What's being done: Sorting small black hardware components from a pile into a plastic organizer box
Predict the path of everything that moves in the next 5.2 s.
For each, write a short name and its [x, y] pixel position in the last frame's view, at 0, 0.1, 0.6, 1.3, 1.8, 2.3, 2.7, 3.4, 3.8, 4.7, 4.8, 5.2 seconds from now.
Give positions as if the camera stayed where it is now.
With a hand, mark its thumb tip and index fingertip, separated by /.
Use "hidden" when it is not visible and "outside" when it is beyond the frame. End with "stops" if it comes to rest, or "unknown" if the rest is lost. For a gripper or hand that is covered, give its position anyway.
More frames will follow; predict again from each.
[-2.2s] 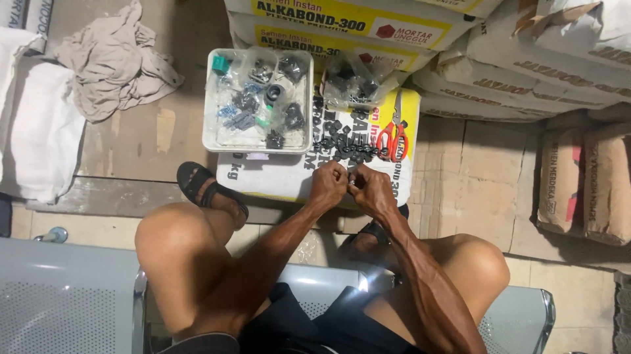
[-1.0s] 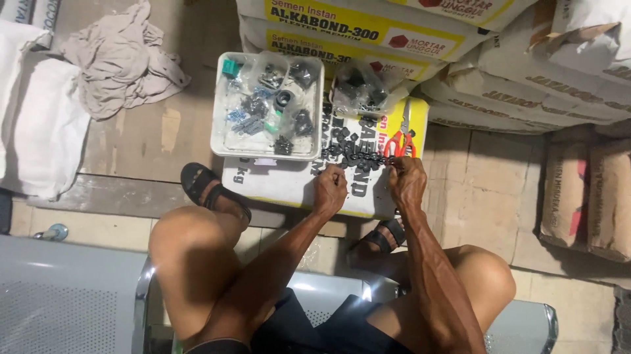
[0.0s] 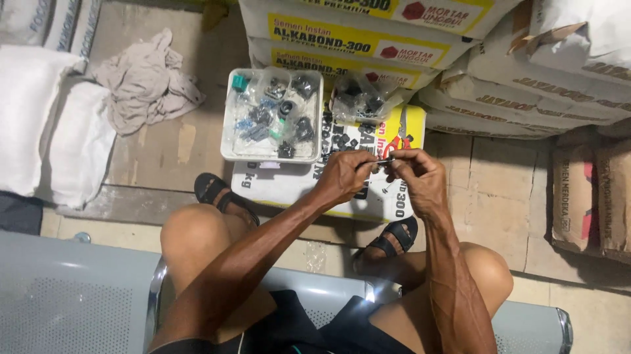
small black hardware component: [387, 161] [380, 162] [372, 155] hidden hidden hidden hidden hidden hidden hidden hidden hidden
small black hardware component: hidden hidden hidden hidden hidden hidden [391, 157] [380, 159] [380, 163] [379, 180] [377, 191] [381, 199]
left hand: [370, 163]/[377, 164] [363, 164]/[366, 168] [370, 159]/[373, 152] [352, 170]/[353, 173] [343, 176]/[344, 174] [345, 178]/[346, 177] [357, 180]/[359, 180] [373, 160]/[374, 155] [375, 160]/[377, 160] [377, 178]/[374, 169] [372, 181]/[374, 175] [366, 176]/[367, 178]
right hand: [393, 163]/[392, 153] [383, 167]/[383, 158] [373, 158]/[379, 152] [389, 185]/[395, 179] [393, 197]/[389, 192] [393, 165]/[390, 163] [391, 162]/[390, 163] [386, 154]/[381, 151] [382, 166]/[384, 164] [382, 189]/[383, 187] [378, 190]/[379, 188] [379, 196]/[380, 195]

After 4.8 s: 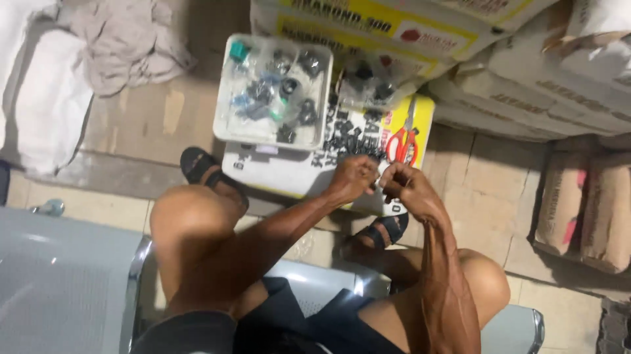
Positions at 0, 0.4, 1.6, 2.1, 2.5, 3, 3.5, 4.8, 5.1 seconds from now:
small black hardware component: [379, 182] [382, 192] [395, 149] [391, 154] [384, 157] [398, 154] [388, 144] hidden hidden
left hand: [374, 171]/[376, 164] [368, 164]/[368, 166] [384, 146]/[398, 126] [372, 149]/[373, 155] [377, 159]/[371, 165] [377, 149]/[380, 155] [384, 140]/[379, 128] [357, 150]/[359, 149] [362, 148]/[365, 151]
right hand: [380, 182]/[382, 180] [381, 189]/[382, 188] [396, 150]/[399, 144] [400, 154]/[401, 149] [387, 161]/[386, 160] [403, 155]/[406, 148] [390, 150]/[394, 145] [384, 170]/[388, 165] [370, 160]/[375, 146]

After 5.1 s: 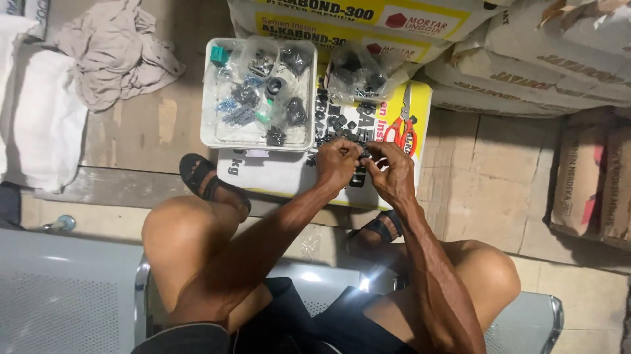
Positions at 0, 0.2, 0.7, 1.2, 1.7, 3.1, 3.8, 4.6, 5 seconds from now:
small black hardware component: [363, 153] [363, 147] [362, 151] [366, 161] [373, 168] [375, 143] [373, 149] hidden hidden
left hand: [356, 148]/[359, 150] [357, 144]/[358, 146] [358, 144]/[359, 146] [362, 157]/[365, 158] [364, 159]/[365, 158] [361, 141]/[358, 118] [367, 146]/[370, 149] [342, 158]/[343, 165] [333, 159]/[333, 161]
right hand: [364, 161]/[367, 146] [365, 155]/[364, 143] [364, 154]/[364, 148] [365, 164]/[370, 160] [376, 174]/[376, 168] [379, 147]/[381, 130] [375, 150]/[378, 148] [394, 182]/[402, 176] [396, 180]/[393, 174]

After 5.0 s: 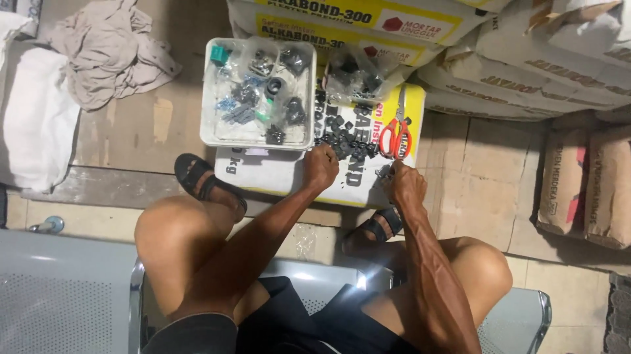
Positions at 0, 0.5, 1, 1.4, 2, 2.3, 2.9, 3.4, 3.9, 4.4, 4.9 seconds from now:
small black hardware component: hidden [370, 146] [390, 151] [382, 146] [373, 165] [370, 165] [365, 170] hidden hidden hidden hidden
small black hardware component: hidden hidden hidden hidden hidden hidden hidden hidden [373, 151] [378, 159] [361, 161]
left hand: [332, 158]/[331, 161] [351, 167]/[349, 172] [376, 154]/[379, 152] [366, 145]/[370, 146] [362, 160]/[366, 167] [359, 166]/[363, 171] [362, 160]/[364, 158] [340, 159]/[337, 157] [343, 165]/[345, 164] [362, 159]/[366, 157] [358, 155]/[361, 156]
right hand: [393, 179]/[390, 174] [375, 150]/[372, 145] [396, 154]/[396, 144] [391, 146]/[392, 134] [377, 172]/[376, 165] [373, 170]/[371, 158] [369, 177]/[372, 173] [383, 172]/[382, 169] [376, 157]/[374, 155] [379, 159]/[381, 153] [363, 163]/[365, 158]

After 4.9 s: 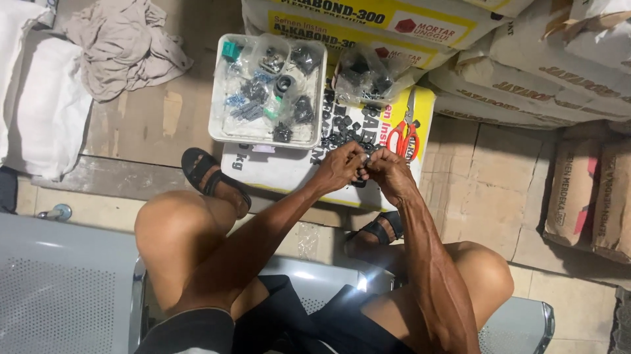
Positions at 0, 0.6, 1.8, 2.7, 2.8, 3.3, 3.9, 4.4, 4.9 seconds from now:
small black hardware component: hidden hidden hidden hidden hidden hidden hidden [368, 146] [396, 159]
left hand: [363, 156]/[365, 158] [356, 147]/[357, 153] [369, 152]/[368, 153] [368, 157]/[365, 158] [358, 157]/[356, 157] [363, 167]/[372, 159] [342, 155]/[348, 150] [347, 163]/[345, 161] [385, 160]/[388, 160]
right hand: [367, 164]/[369, 160] [368, 159]/[366, 153] [368, 163]/[367, 162] [365, 162]/[363, 168] [378, 152]/[374, 157] [372, 158]/[371, 157] [384, 173]/[381, 168] [369, 152]/[368, 147] [404, 156]/[404, 151]

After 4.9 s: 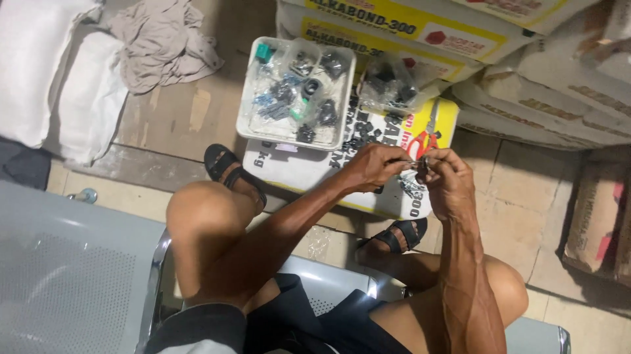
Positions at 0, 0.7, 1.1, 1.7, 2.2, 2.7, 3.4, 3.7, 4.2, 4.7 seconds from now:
small black hardware component: [419, 164] [403, 159] [420, 161] [408, 149] [391, 174] hidden hidden hidden hidden hidden
small black hardware component: hidden hidden hidden hidden hidden hidden [381, 148] [391, 148] [399, 158] [402, 158]
left hand: [407, 165]/[410, 165] [392, 158]/[395, 166] [405, 155]/[407, 157] [407, 149]/[396, 144] [386, 166]/[385, 169] [360, 161]/[360, 165] [367, 174]/[367, 173] [376, 161]/[385, 143] [386, 161]/[392, 160] [394, 161]/[397, 158]
right hand: [428, 162]/[427, 158] [404, 165]/[405, 162] [422, 160]/[428, 160] [409, 149]/[409, 150] [393, 176]/[396, 172] [417, 181]/[418, 177] [384, 154]/[384, 149] [394, 152]/[395, 144] [403, 162]/[404, 158] [403, 162]/[409, 161]

